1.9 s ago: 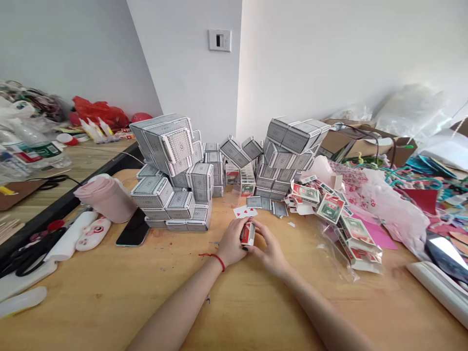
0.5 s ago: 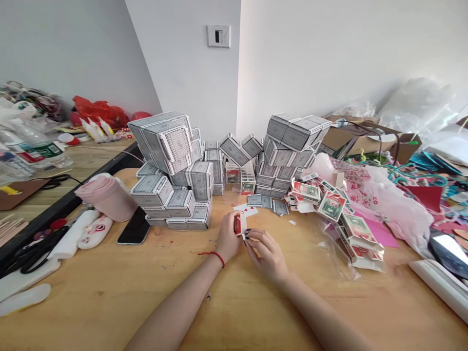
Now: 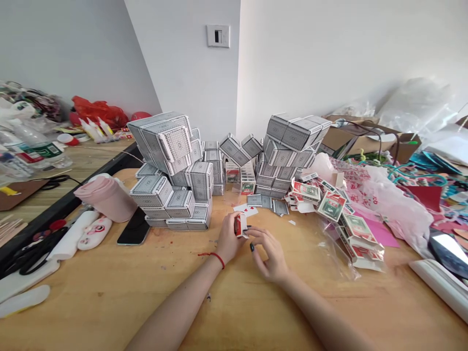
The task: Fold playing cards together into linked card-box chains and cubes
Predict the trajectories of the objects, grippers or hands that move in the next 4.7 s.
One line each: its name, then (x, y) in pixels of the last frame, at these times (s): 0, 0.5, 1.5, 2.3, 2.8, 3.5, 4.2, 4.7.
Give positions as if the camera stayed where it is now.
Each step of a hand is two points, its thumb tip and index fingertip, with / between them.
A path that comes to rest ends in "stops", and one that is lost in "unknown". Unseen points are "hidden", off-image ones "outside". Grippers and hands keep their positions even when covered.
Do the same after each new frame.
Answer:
red and green playing-card box: (241, 226) (246, 232) (244, 231) (277, 214) (275, 215) (270, 219) (269, 220) (266, 220)
left hand: (247, 234)/(242, 215) (250, 240)/(249, 221) (243, 237)/(237, 217) (240, 226)/(242, 221) (257, 233)/(255, 220) (252, 232)/(255, 225) (248, 230)/(251, 224) (250, 231)/(252, 221)
right hand: (254, 248)/(248, 245) (247, 247)/(250, 221) (252, 243)/(251, 225) (266, 222)/(265, 217) (264, 222)/(261, 218) (260, 224)/(256, 222) (266, 220)/(260, 219) (265, 221)/(265, 219)

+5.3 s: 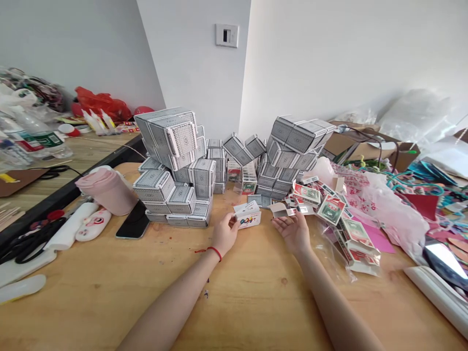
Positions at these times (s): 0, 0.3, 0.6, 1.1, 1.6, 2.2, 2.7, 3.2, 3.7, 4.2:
red and green playing-card box: (287, 208) (286, 213) (285, 214) (286, 212) (278, 212) (271, 216) (266, 219) (271, 216) (263, 217) (268, 218)
deck of playing cards: (248, 217) (249, 219) (250, 218) (251, 223) (251, 216) (249, 215) (249, 215) (249, 224) (251, 231) (251, 238)
left hand: (238, 223)/(239, 219) (239, 225)/(241, 217) (242, 228)/(243, 218) (247, 230)/(249, 218) (246, 227)/(259, 219) (253, 229)/(258, 225) (254, 228)/(256, 227) (252, 227)/(258, 225) (251, 225)/(255, 223) (252, 230)/(255, 229)
right hand: (295, 211)/(290, 216) (297, 211)/(286, 212) (297, 211)/(285, 213) (286, 213)/(282, 216) (276, 214)/(274, 212) (270, 220)/(271, 214) (260, 224)/(265, 220) (269, 219)/(269, 220) (258, 224)/(266, 218) (273, 219)/(280, 212)

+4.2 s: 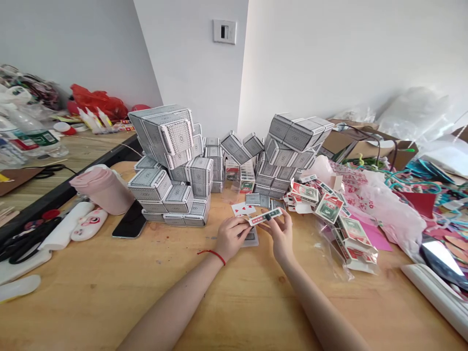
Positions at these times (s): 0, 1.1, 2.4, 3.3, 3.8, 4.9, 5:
red and green playing-card box: (265, 216) (330, 208) hidden hidden hidden hidden hidden
deck of playing cards: (249, 237) (243, 230) (247, 237) (243, 242) (245, 247) (244, 228) (244, 229)
left hand: (250, 229)/(253, 228) (225, 222)/(233, 223) (243, 248)/(249, 231) (240, 239)/(240, 232) (239, 260)/(246, 239) (235, 231)/(236, 221) (235, 232)/(238, 223)
right hand: (270, 218)/(278, 211) (328, 214)/(340, 204) (252, 247)/(245, 229) (251, 258)/(246, 230) (257, 248)/(246, 237) (255, 234)/(251, 222) (254, 235)/(250, 223)

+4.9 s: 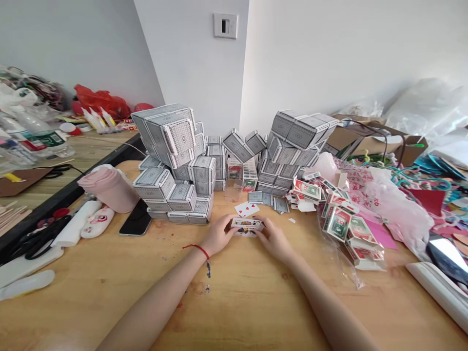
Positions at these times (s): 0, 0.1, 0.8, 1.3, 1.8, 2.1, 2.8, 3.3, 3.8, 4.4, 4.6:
deck of playing cards: (247, 226) (246, 227) (246, 231) (248, 230) (246, 229) (246, 228) (248, 235) (254, 234) (251, 230) (239, 227) (234, 229)
left hand: (238, 229)/(239, 219) (238, 230)/(241, 221) (242, 236)/(244, 225) (244, 235)/(244, 226) (239, 237)/(243, 217) (238, 235)/(243, 216) (241, 239)/(244, 223) (243, 244)/(257, 240) (248, 260)/(259, 246) (253, 264)/(256, 239) (256, 260)/(256, 234)
right hand: (257, 231)/(254, 220) (257, 232)/(253, 221) (253, 237)/(248, 225) (255, 237)/(248, 225) (254, 238)/(252, 217) (256, 237)/(249, 220) (258, 230)/(251, 222) (273, 217)/(265, 220) stops

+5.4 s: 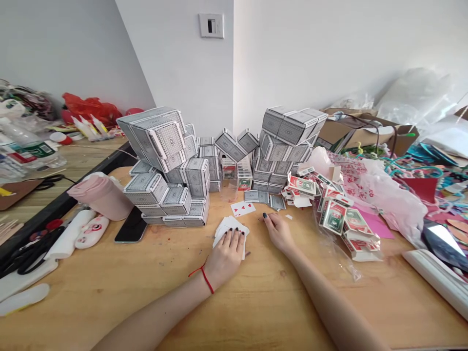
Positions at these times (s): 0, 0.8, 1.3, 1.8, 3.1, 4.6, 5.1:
deck of playing cards: (231, 235) (244, 232) (239, 232) (240, 225) (245, 217) (240, 214) (237, 215)
left hand: (247, 253)/(245, 237) (254, 253)/(255, 218) (221, 223)/(226, 220) (237, 230)/(237, 222) (242, 214)/(243, 215) (230, 214)/(237, 209) (237, 214)/(235, 213)
right hand: (265, 216)/(260, 223) (263, 217)/(261, 222) (260, 224)/(252, 225) (255, 228)/(250, 224) (249, 222)/(245, 216) (251, 214)/(244, 206) (242, 219)/(239, 208)

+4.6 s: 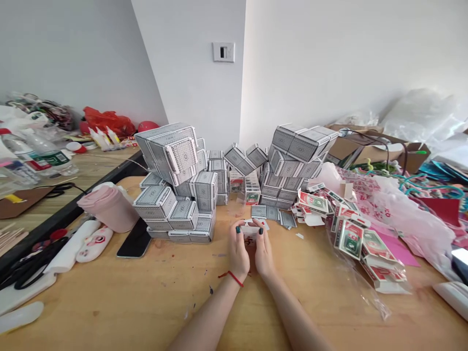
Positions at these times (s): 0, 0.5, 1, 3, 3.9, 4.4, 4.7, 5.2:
left hand: (240, 230)/(246, 225) (247, 231)/(244, 229) (238, 227)/(238, 224) (231, 228)/(240, 223) (234, 230)/(241, 221) (245, 243)/(245, 227) stops
right hand: (261, 232)/(253, 222) (252, 236)/(248, 224) (253, 241)/(252, 232) (264, 232)/(259, 234) (264, 232)/(258, 232) (260, 248)/(258, 231) (261, 245)/(258, 231) (261, 245)/(264, 225)

